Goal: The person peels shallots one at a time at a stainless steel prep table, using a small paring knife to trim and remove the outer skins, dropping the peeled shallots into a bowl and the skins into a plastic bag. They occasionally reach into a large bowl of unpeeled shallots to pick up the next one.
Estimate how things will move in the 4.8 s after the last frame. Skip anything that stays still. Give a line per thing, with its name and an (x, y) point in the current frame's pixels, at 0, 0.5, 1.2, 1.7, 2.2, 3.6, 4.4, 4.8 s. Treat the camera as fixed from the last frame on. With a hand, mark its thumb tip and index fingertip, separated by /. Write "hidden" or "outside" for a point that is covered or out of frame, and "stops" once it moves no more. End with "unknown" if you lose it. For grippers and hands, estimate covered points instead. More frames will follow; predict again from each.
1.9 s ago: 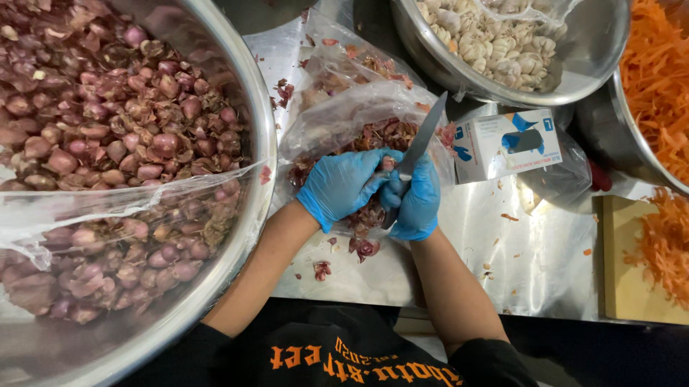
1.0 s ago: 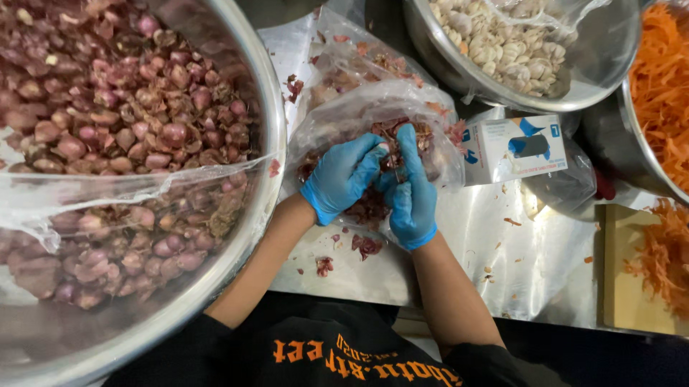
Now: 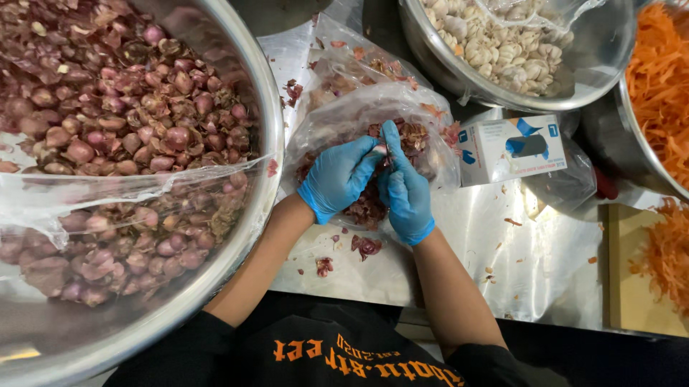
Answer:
right hand: (392, 172)/(391, 131) (391, 168)/(386, 137) (391, 175)/(392, 130) (393, 173)/(392, 133) (390, 174)/(385, 135) (384, 169)/(375, 142) (386, 171)/(386, 137) (404, 165)/(380, 150)

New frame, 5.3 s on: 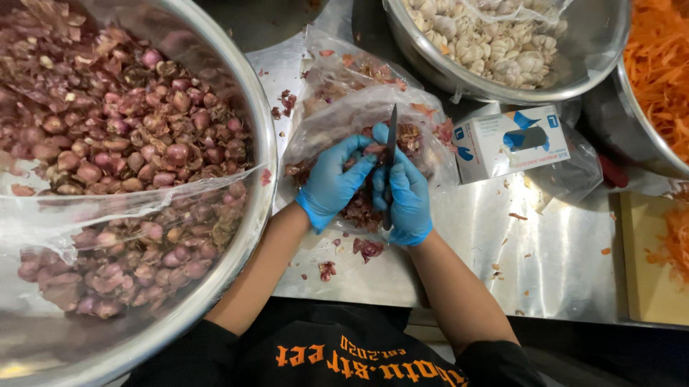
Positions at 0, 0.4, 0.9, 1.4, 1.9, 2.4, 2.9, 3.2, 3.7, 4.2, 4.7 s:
paring knife with dark handle: (389, 164) (381, 166) (393, 165) (382, 161) (394, 163) (375, 168) (387, 163) (387, 159) (384, 159) (396, 168) (397, 165)
left hand: (374, 159)/(378, 150) (375, 162)/(370, 148) (375, 159)/(372, 145) (375, 162)/(368, 149) (379, 162)/(374, 150) (374, 173)/(372, 156) (376, 160)/(374, 143) (367, 146)/(369, 137) (371, 153)/(378, 150) (372, 150)/(382, 138) (370, 149)/(381, 138)
right hand: (396, 163)/(384, 134) (387, 177)/(381, 139) (400, 163)/(383, 136) (387, 176)/(380, 140) (399, 163)/(387, 135) (390, 182)/(378, 149) (394, 172)/(381, 141) (394, 166)/(385, 141) (392, 165)/(378, 139) (410, 161)/(384, 137) (408, 164)/(387, 132)

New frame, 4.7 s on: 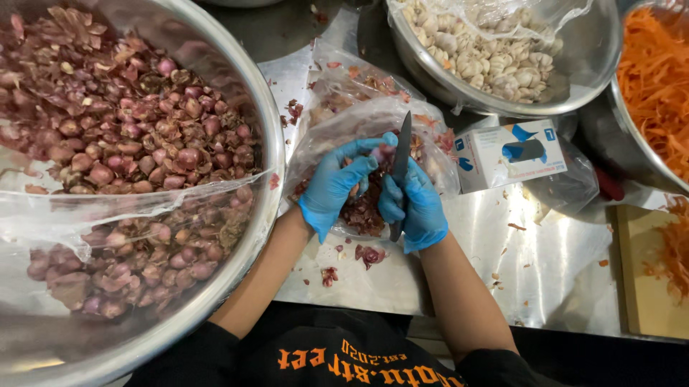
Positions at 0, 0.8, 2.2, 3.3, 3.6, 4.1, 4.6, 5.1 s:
paring knife with dark handle: (399, 174) (413, 170) (413, 169) (425, 82) (432, 39) (376, 187) (411, 187) (422, 187)
small purple shallot: (380, 155) (378, 161) (380, 171) hidden hidden hidden hidden hidden
small brownish shallot: hidden hidden (349, 200) (353, 170) (350, 164) (365, 171) (381, 178) (384, 182)
left hand: (373, 159)/(384, 148) (378, 162)/(382, 163) (377, 167)/(384, 189) (364, 142)/(375, 156) (353, 139)/(370, 154) (353, 158)/(374, 169) (382, 184)/(381, 187) (384, 188)/(385, 181)
right hand: (410, 173)/(390, 142) (423, 165)/(410, 132) (421, 170)/(416, 139) (354, 76)/(373, 70) (401, 60)/(403, 24) (365, 193)/(374, 170) (386, 188)/(390, 171) (400, 182)/(401, 181)

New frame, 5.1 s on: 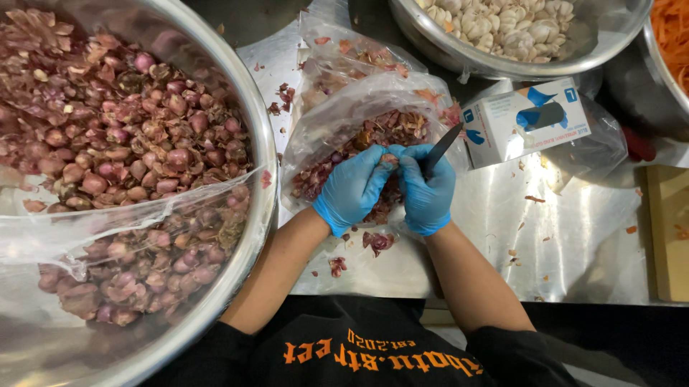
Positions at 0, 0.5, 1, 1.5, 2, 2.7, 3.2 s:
paring knife with dark handle: (430, 162) (420, 163) (415, 161) (419, 160) (425, 156) (427, 164) (415, 168)
left hand: (388, 168)/(389, 160) (387, 165)/(388, 161) (389, 162)/(404, 145) (393, 168)/(398, 152) (394, 173)/(394, 172) (392, 167)/(388, 161) (382, 156)/(383, 153)
right hand: (406, 159)/(407, 157) (399, 160)/(395, 146) (395, 164)/(391, 147) (402, 161)/(397, 148) (410, 153)/(403, 156) (406, 157)/(404, 153) (389, 168)/(394, 144)

